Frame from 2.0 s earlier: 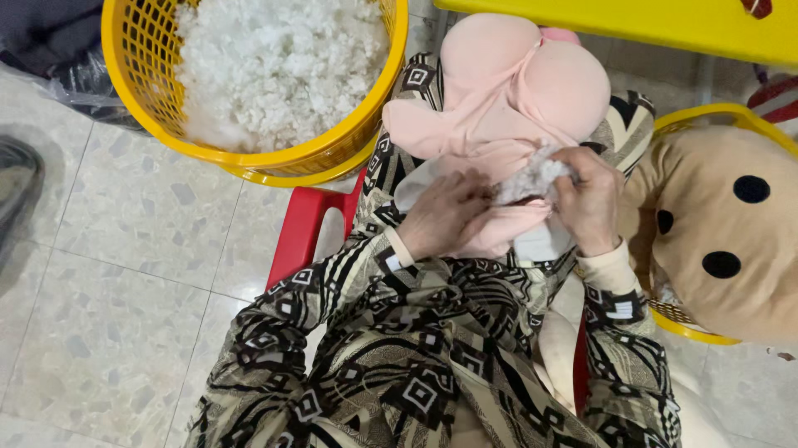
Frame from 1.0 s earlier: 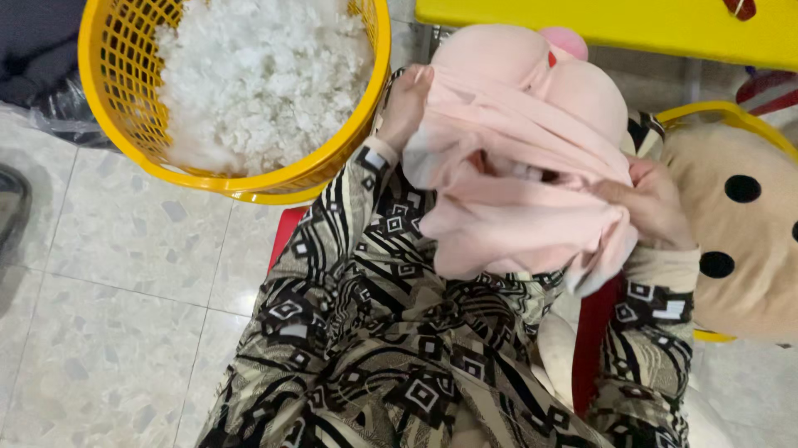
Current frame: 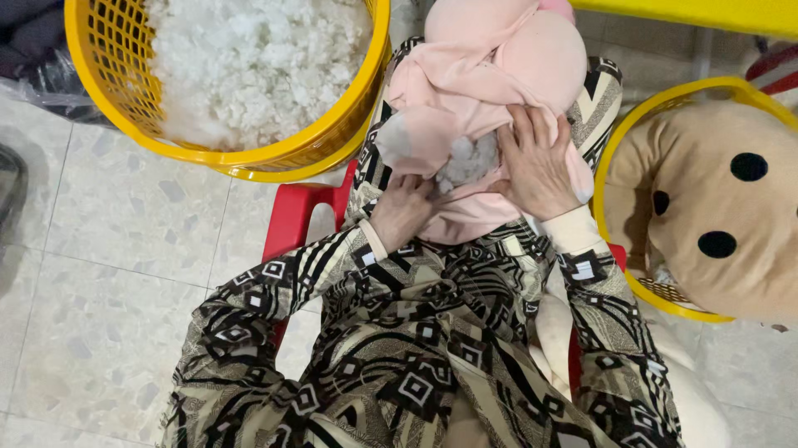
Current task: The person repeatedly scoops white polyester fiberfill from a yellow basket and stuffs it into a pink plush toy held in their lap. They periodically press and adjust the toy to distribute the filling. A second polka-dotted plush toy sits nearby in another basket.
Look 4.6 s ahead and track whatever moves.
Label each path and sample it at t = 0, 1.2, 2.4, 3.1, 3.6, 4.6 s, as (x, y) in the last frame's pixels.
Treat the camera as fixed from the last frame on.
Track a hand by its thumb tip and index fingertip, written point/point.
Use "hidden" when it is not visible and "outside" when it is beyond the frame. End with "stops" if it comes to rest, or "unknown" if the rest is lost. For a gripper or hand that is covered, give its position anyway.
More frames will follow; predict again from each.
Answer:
pink plush toy: (489, 109) (468, 94) (473, 100) (472, 104) (467, 99) (428, 52)
clump of white fiberfill: hidden hidden hidden (479, 154) (634, 110) outside
left hand: (423, 210)/(425, 197) (470, 181)/(464, 108) (452, 188)/(433, 109) (478, 164)/(476, 136) (452, 157)/(459, 133) (254, 19)/(243, 4)
right hand: (495, 191)/(504, 130) (456, 191)/(486, 103) (455, 148)/(448, 126) (507, 154)/(498, 144) (670, 115)/(674, 111) outside

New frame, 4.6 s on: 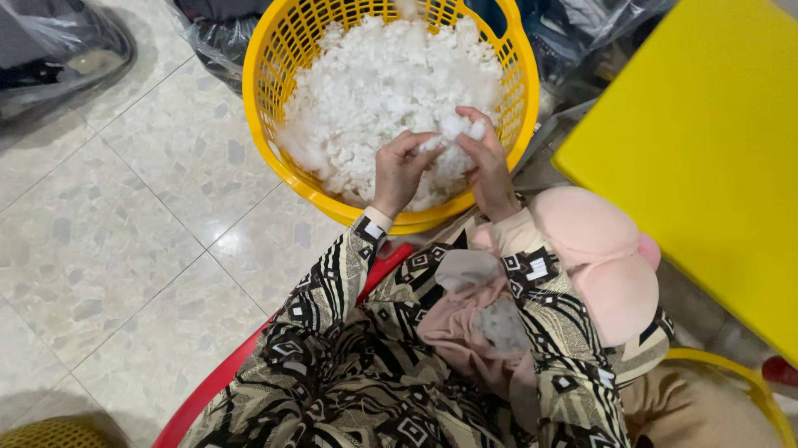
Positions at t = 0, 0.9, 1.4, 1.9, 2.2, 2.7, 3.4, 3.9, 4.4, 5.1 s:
clump of white fiberfill: (449, 137) (472, 142) (478, 138) (425, 144) (413, 166) (368, 169) (367, 154) (362, 159) (344, 160) (399, 156)
left hand: (437, 151)/(437, 138) (360, 64)/(346, 20) (423, 135)/(414, 96) (429, 159)/(424, 115) (405, 176)/(414, 150) (380, 167)/(377, 155) (353, 147)/(366, 133) (378, 151)/(382, 151) (354, 146)/(359, 142) (388, 142)/(385, 138)
right hand: (459, 144)/(456, 120) (461, 150)/(461, 137) (475, 136)/(464, 122) (453, 152)/(446, 123) (427, 160)/(425, 151) (417, 104)/(450, 23) (379, 164)/(373, 141) (475, 66)/(473, 70) (407, 77)/(427, 4) (410, 160)/(400, 151)

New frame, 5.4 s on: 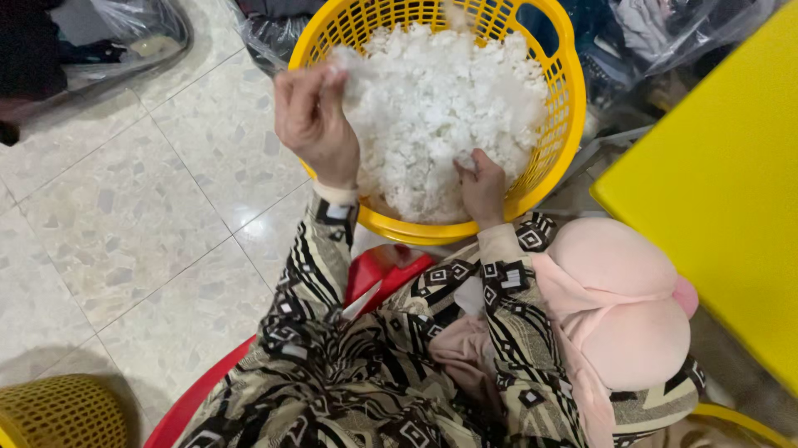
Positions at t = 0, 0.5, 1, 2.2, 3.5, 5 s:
pink plush toy: (579, 319) (579, 319) (579, 319) (579, 319) (579, 319) (580, 348)
clump of white fiberfill: (465, 163) (463, 160) (454, 151) (467, 164) hidden hidden
left hand: (337, 78)/(331, 72) (407, 114)/(377, 59) (459, 165)/(452, 133) (395, 121)/(375, 75) (399, 153)/(391, 92) (488, 370)/(541, 326)
right hand: (459, 163)/(459, 158) (451, 163)/(454, 158) (454, 168)/(468, 128) (459, 160)/(465, 149) (480, 149)/(472, 142) (502, 373)/(544, 347)

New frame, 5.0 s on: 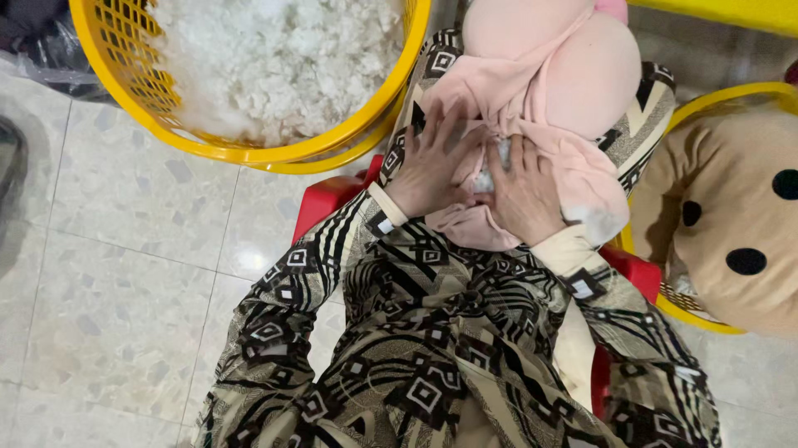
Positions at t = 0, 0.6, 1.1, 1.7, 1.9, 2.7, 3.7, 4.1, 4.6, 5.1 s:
pink plush toy: (526, 118) (532, 117) (526, 114) (517, 115) (515, 112) (474, 62) stops
clump of white fiberfill: hidden (545, 179) (498, 165) (529, 177) (616, 163) (270, 43) (215, 65) (213, 66) (215, 50) (204, 25)
left hand: (467, 202)/(483, 127) (522, 227)/(547, 144) (488, 201)/(504, 111) (509, 195)/(513, 155) (495, 179)/(508, 152) (266, 28)/(259, 5) (209, 43)/(204, 41) (210, 44)/(210, 38) (176, 43)/(191, 25) (213, 29)/(196, 8)
right hand: (477, 193)/(496, 142) (566, 172)/(567, 158) (487, 206)/(493, 164) (544, 174)/(537, 158) (614, 161)/(623, 148) (295, 75)/(254, 8) outside outside outside (243, 46)/(215, 16)

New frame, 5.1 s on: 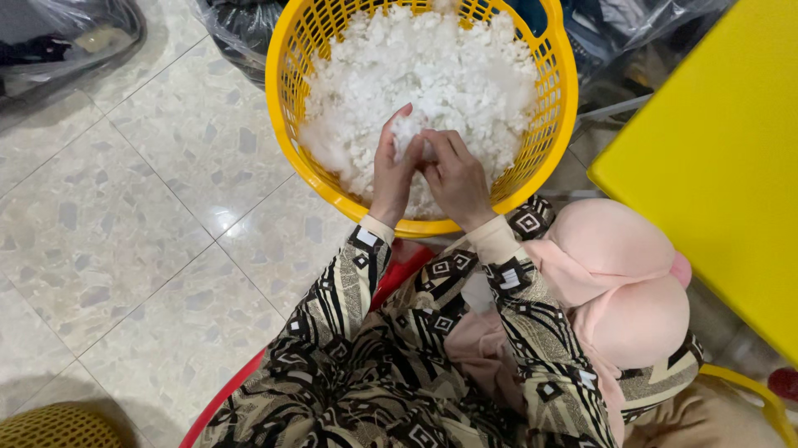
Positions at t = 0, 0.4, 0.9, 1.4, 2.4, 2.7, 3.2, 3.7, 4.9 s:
clump of white fiberfill: (410, 133) (414, 148) (389, 151) (397, 146) (425, 145) (461, 161) (463, 153) (463, 153) hidden
left hand: (413, 138)/(410, 114) (405, 129)/(410, 136) (385, 133)/(395, 134) (373, 122)/(397, 117) (396, 108)/(412, 117) outside (439, 84)/(422, 18) (459, 139)/(463, 135) (514, 276)/(528, 261)
right hand: (428, 165)/(426, 138) (458, 146)/(456, 142) (506, 47)/(504, 40) (433, 86)/(478, 13) (453, 159)/(450, 154) (461, 161)/(461, 151) (456, 163)/(474, 133) (458, 157)/(472, 148) (582, 289)/(588, 270)

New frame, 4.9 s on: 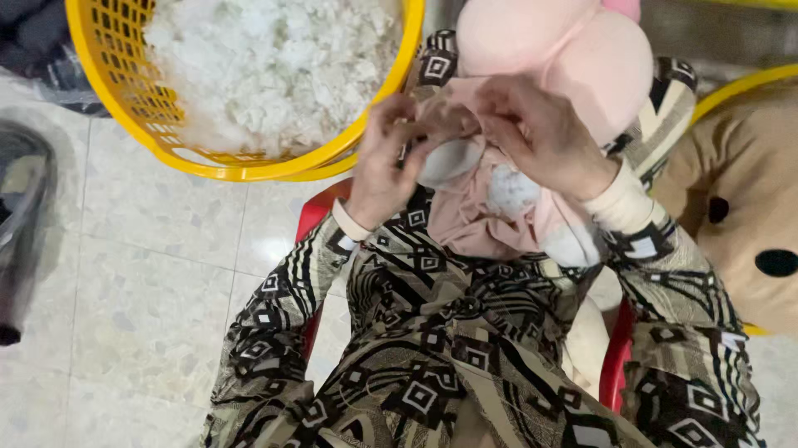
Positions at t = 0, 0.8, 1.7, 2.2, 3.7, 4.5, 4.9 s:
pink plush toy: (542, 112) (544, 119) (547, 119) (537, 118) (557, 94) stops
clump of white fiberfill: hidden hidden (572, 182) (556, 186) (379, 11) outside (322, 34)
left hand: (426, 147)/(427, 124) (473, 194)/(489, 149) (474, 214)/(489, 136) (560, 195)/(563, 149) outside (328, 11)/outside (317, 35)/(304, 12)
right hand: (487, 117)/(482, 94) (509, 194)/(520, 162) (612, 195)/(610, 184) (551, 203)/(585, 162) (453, 151)/(464, 51) outside outside

